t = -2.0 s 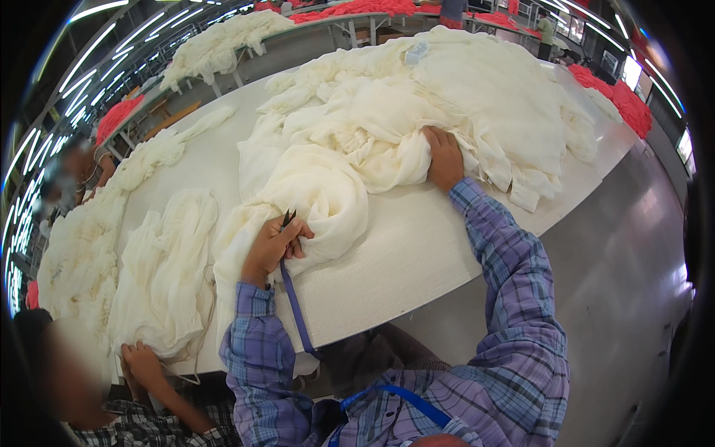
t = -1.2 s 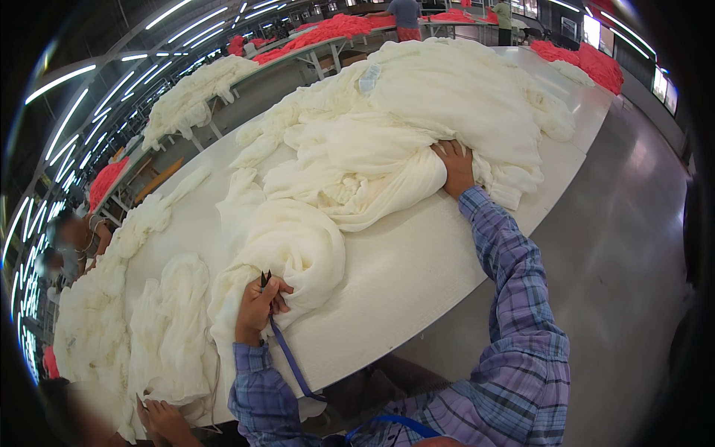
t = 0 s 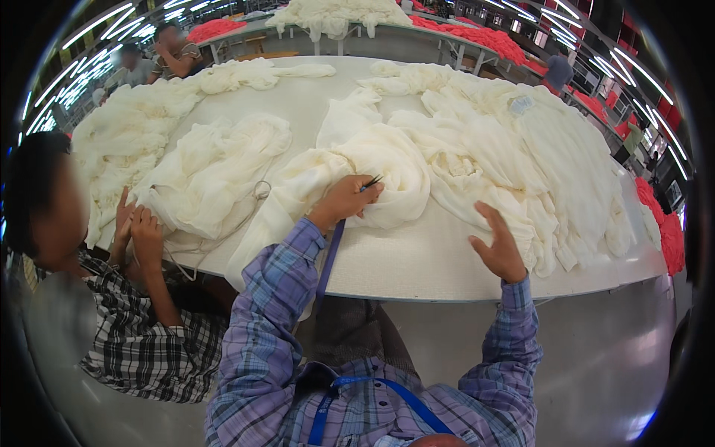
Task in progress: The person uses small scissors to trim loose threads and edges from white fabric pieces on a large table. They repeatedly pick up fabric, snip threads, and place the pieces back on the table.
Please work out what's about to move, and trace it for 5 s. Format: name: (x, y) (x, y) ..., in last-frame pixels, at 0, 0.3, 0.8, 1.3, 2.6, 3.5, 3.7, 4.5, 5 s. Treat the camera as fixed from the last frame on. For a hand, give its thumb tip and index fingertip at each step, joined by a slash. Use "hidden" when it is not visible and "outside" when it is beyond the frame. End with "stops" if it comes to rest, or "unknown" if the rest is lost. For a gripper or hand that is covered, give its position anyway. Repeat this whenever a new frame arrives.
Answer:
small black thread snips: (370, 183) (381, 202) (375, 207) (386, 178) (394, 205) (391, 193) (397, 198) (398, 248) (410, 267)
white garment with elastic waistband: (357, 179) (346, 178) (384, 191) (396, 165) (387, 176) (411, 181) (409, 180) (411, 194) (415, 199)
left hand: (384, 184)/(374, 200) (396, 201)/(393, 210) (392, 208)/(388, 220) (399, 176)/(399, 186) (413, 211)/(409, 197) (421, 204)/(411, 200) (422, 206)/(414, 204) (420, 245)/(419, 236) (432, 265)/(424, 252)
right hand: (474, 239)/(477, 206) (393, 198)/(389, 174) (443, 191)/(444, 192) (422, 204)/(432, 181) (454, 180)/(451, 177) (416, 241)/(419, 206) (415, 248)/(415, 209) (430, 250)/(430, 215) (423, 260)/(424, 224)

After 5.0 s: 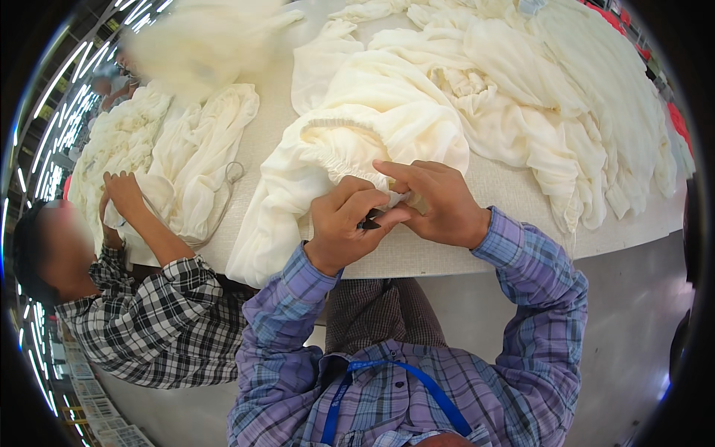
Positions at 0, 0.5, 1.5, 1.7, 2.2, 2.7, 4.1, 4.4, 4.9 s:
small black thread snips: (370, 220) (363, 222) (374, 342) (384, 345) (376, 336) (367, 329) (325, 284) (323, 312) (331, 340)
white garment with elastic waistband: (363, 134) (367, 145) (352, 199) (347, 199) (352, 214) (326, 213) (332, 221) (338, 228) (335, 263)
left hand: (404, 215)/(386, 199) (389, 204)/(381, 203) (401, 340)/(394, 338) (403, 347)/(403, 342) (393, 333)/(399, 321) (386, 325)/(387, 316) (356, 283)/(351, 268) (350, 311)/(336, 283) (347, 347)/(351, 324)
right hand: (396, 208)/(375, 163) (399, 210)/(375, 172) (401, 285)/(394, 268) (396, 289)/(393, 274) (434, 289)/(437, 282) (348, 241)/(332, 232) (365, 305)/(370, 299) (368, 305)/(375, 300) (370, 347)/(368, 338)

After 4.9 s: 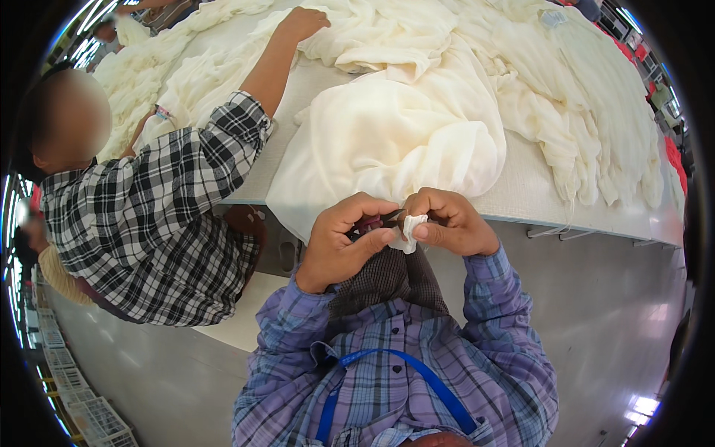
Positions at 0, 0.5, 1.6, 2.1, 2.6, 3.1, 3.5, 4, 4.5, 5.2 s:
small black thread snips: (374, 223) (376, 238) (371, 247) (369, 249) (352, 261) (354, 263) (340, 266) (363, 258) (370, 251) (364, 256)
white garment with elastic waistband: (397, 134) (393, 139) (386, 146) (388, 149) (379, 152) (378, 153) (372, 151) (367, 157) (362, 150) (367, 155)
left hand: (394, 228)/(398, 208) (387, 250)/(392, 225) (384, 260)/(388, 232) (387, 257)/(388, 237) (390, 265)/(385, 241) (387, 256)/(382, 250) (371, 261)/(363, 260) (379, 268)/(366, 244) (383, 257)/(372, 234) (379, 259)/(368, 243)
right hand: (417, 232)/(411, 230) (414, 250)/(410, 246) (409, 250)/(406, 252) (409, 247)/(405, 252) (396, 261)/(397, 253) (395, 258)/(392, 245) (391, 255)/(394, 238) (394, 243)/(394, 234) (393, 240)/(393, 231) (397, 245)/(396, 235)

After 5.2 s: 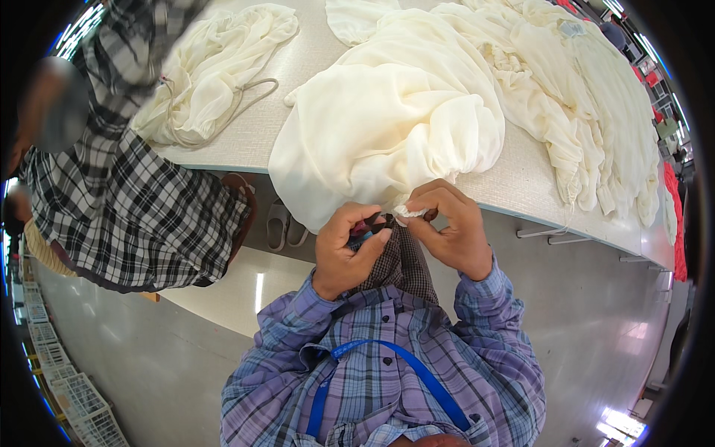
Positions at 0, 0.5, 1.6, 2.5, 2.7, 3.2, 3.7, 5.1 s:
small black thread snips: (370, 226) (380, 227) (321, 209) (357, 178) (361, 175) (380, 184) (416, 191) (421, 283)
white garment with elastic waistband: (391, 117) (401, 109) (397, 112) (415, 100) (417, 100) (422, 104) (421, 109) (409, 146)
left hand: (385, 232)/(377, 213) (405, 227)/(407, 204) (348, 195)/(347, 186) (386, 165)/(383, 162) (390, 163)/(387, 160) (407, 191)/(397, 159) (435, 196)/(433, 179) (434, 319)/(464, 307)
right hand: (409, 219)/(411, 207) (420, 217)/(420, 208) (441, 194)/(454, 163) (434, 177)/(437, 170) (443, 172)/(449, 167) (448, 155)/(449, 156) (456, 155)/(456, 158) (434, 244)/(423, 225)

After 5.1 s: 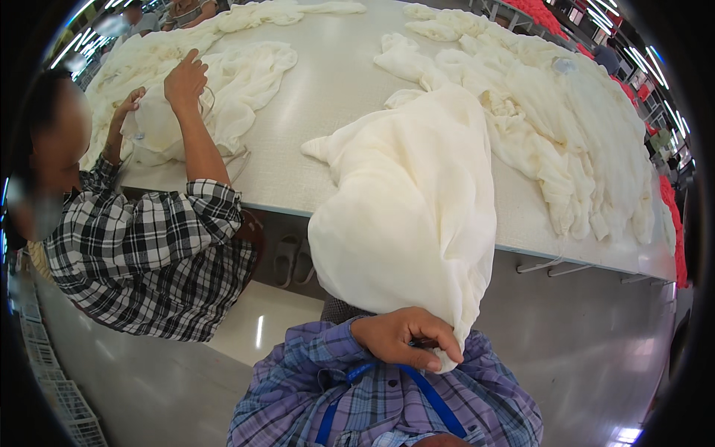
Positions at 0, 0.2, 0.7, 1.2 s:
small black thread snips: (420, 342) (400, 344) (383, 266) (361, 224)
white garment with elastic waistband: (408, 207) (411, 208) (457, 194) (439, 171)
left hand: (431, 371)/(456, 359) (407, 379)/(436, 366) (415, 268)/(416, 258) (386, 213)/(382, 207)
right hand: (433, 290)/(423, 270) (432, 290)/(426, 270) (575, 168)/(584, 143) (517, 212)/(526, 197)

